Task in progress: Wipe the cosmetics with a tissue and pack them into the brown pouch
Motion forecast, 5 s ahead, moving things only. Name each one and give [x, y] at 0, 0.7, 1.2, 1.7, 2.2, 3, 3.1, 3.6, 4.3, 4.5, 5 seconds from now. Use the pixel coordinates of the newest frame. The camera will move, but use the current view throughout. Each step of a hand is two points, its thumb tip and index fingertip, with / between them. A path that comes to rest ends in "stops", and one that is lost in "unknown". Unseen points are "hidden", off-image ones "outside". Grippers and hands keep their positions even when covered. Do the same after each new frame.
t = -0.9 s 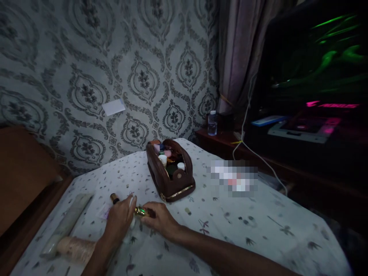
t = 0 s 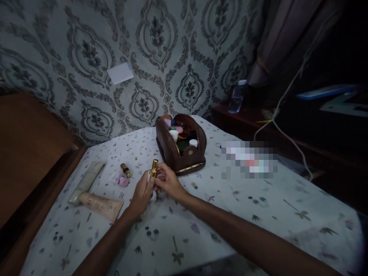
white tissue: [152, 192] [153, 199] [177, 159] [174, 160] [173, 155] [172, 152] [172, 153] [172, 151] [170, 154] [168, 158] [130, 182]
shiny gold cosmetic tube: [154, 170] [165, 175] [222, 131] [193, 135] [183, 141] [198, 138] [198, 137] [190, 138] hidden hidden hidden
left hand: [153, 176]/[155, 179] [161, 181]/[160, 186] [176, 157]/[177, 145] [170, 158]/[176, 150] [174, 154]/[177, 145] [173, 152]/[177, 144] [172, 153]/[177, 144] [173, 153]/[179, 140] [172, 154]/[175, 140] [170, 159]/[171, 144] [133, 161]/[132, 159]
right hand: [149, 178]/[154, 171] [167, 171]/[165, 169] [225, 125]/[226, 122] [191, 133]/[189, 133] [181, 134]/[176, 134] [199, 135]/[191, 132] [199, 134]/[191, 132] [192, 137]/[184, 135] [179, 145]/[175, 144] [182, 141]/[175, 138] [186, 146]/[183, 150]

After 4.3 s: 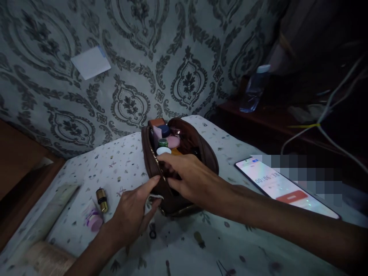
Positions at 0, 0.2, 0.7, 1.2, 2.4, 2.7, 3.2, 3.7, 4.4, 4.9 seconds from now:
white tissue: [151, 202] [148, 207] [85, 248] [101, 244] [110, 248] [110, 248] [81, 258] [105, 192] [117, 239] [124, 255]
small dark bottle with gold cap: [102, 200] [102, 200] [102, 200] [102, 200] [102, 200] [102, 200] [103, 202] [104, 204] [128, 236] [119, 246]
left hand: [155, 197]/[160, 175] [152, 205]/[153, 179] [91, 208]/[97, 197] [106, 224]/[113, 210] [117, 231]/[123, 223] [117, 231]/[123, 224] [87, 219]/[93, 221] [99, 190]/[100, 187] [123, 218]/[124, 211] unknown
right hand: [169, 177]/[162, 177] [174, 172]/[160, 167] [178, 189]/[174, 192] [177, 191]/[172, 190] [172, 176]/[154, 162] [173, 172]/[157, 163] [174, 177]/[162, 172] [137, 265]/[128, 262] outside/[122, 258] [128, 274]/[129, 274]

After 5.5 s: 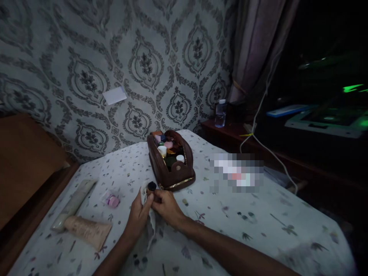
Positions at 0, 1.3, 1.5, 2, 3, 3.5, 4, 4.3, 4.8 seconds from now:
white tissue: [149, 215] [140, 211] [161, 182] [160, 170] [159, 172] [134, 186] [85, 207] hidden hidden
small dark bottle with gold cap: [152, 189] [152, 202] [180, 165] [174, 157] [168, 164] [170, 166] hidden hidden hidden
small pink and white tube: [112, 199] [112, 199] [112, 199] [112, 199] [112, 199] [112, 199] [112, 199] [116, 204] [124, 211]
left hand: [152, 194]/[153, 187] [144, 182]/[145, 177] [156, 182]/[165, 167] [155, 173]/[162, 157] [154, 175]/[161, 158] [138, 182]/[134, 168] [87, 190]/[91, 191] [119, 203]/[119, 196] [119, 207]/[123, 202]
right hand: [149, 200]/[150, 203] [150, 214]/[150, 200] [175, 172]/[176, 167] [173, 160]/[173, 154] [169, 168]/[168, 169] [177, 162]/[169, 159] [144, 216]/[138, 214] [123, 218]/[119, 210] [124, 200]/[122, 207]

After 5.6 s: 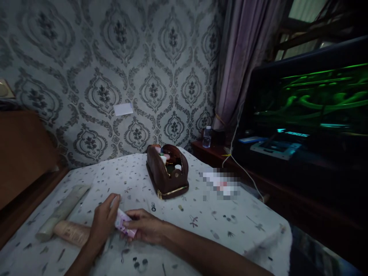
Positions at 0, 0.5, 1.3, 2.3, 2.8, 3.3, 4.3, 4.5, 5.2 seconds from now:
white tissue: [112, 234] [110, 218] [122, 203] [128, 216] [130, 214] [131, 213] [125, 221] [126, 217] [133, 199]
small pink and white tube: [125, 224] [125, 215] [130, 207] [143, 196] [136, 205] [144, 191] [136, 198] [135, 204] [132, 197]
left hand: [120, 198]/[120, 205] [112, 192]/[119, 195] [124, 197]/[124, 189] [124, 202]/[127, 195] unknown
right hand: [124, 224]/[120, 220] [130, 210]/[125, 212] [127, 210]/[125, 208] [131, 202]/[134, 199] [126, 211]/[126, 205] [136, 193]/[136, 195] [127, 215]/[133, 208] [129, 219]/[134, 205] [140, 204]/[137, 201]

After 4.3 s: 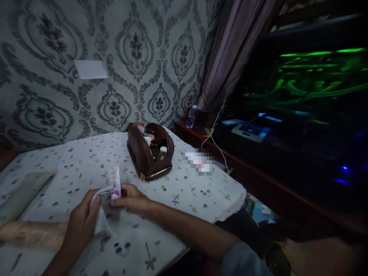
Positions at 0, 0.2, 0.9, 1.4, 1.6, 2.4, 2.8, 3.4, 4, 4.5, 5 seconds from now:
white tissue: [102, 213] [103, 209] [112, 187] [116, 185] [104, 182] [101, 188] [101, 184] [101, 180] [98, 187] [116, 182] [101, 193]
small pink and white tube: [116, 184] [115, 189] [109, 182] [107, 182] [113, 187] [114, 186] [113, 186] [113, 186] [114, 185] [107, 180] [106, 182]
left hand: [101, 196]/[104, 194] [103, 199]/[104, 191] [107, 198]/[111, 186] [114, 195]/[122, 185] [105, 188]/[112, 182] [102, 195]/[108, 187] [102, 195]/[108, 182] [98, 191]/[104, 180] [100, 192]/[105, 185] [114, 195]/[120, 181] [100, 180]/[100, 171]
right hand: [105, 208]/[111, 196] [107, 210]/[114, 192] [121, 190]/[117, 186] [122, 192]/[120, 189] [120, 191]/[118, 184] [122, 190]/[119, 185] [116, 188]/[116, 188] [119, 189]/[116, 186] [122, 190]/[115, 184] [115, 185]/[118, 187] [112, 188]/[115, 187]

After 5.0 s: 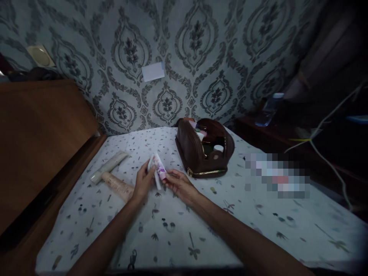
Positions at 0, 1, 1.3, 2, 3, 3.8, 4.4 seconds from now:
white tissue: [155, 175] hidden hidden hidden [161, 179] [113, 183] [128, 183]
small pink and white tube: [160, 167] [237, 104] [220, 108] [198, 123] hidden hidden hidden
peach cosmetic tube: [118, 187] [118, 187] [118, 187] [118, 187] [118, 187] [112, 208] [123, 212]
left hand: [156, 164]/[155, 158] [203, 145]/[206, 138] [201, 146]/[205, 139] [199, 151]/[203, 138] [161, 172]/[164, 168] [116, 182]/[119, 181] [129, 178]/[133, 175]
right hand: [165, 173]/[166, 174] [248, 101]/[245, 91] [223, 104]/[218, 103] [201, 121]/[193, 122] [200, 120]/[193, 120] [113, 211]/[112, 200] [129, 204]/[127, 179]

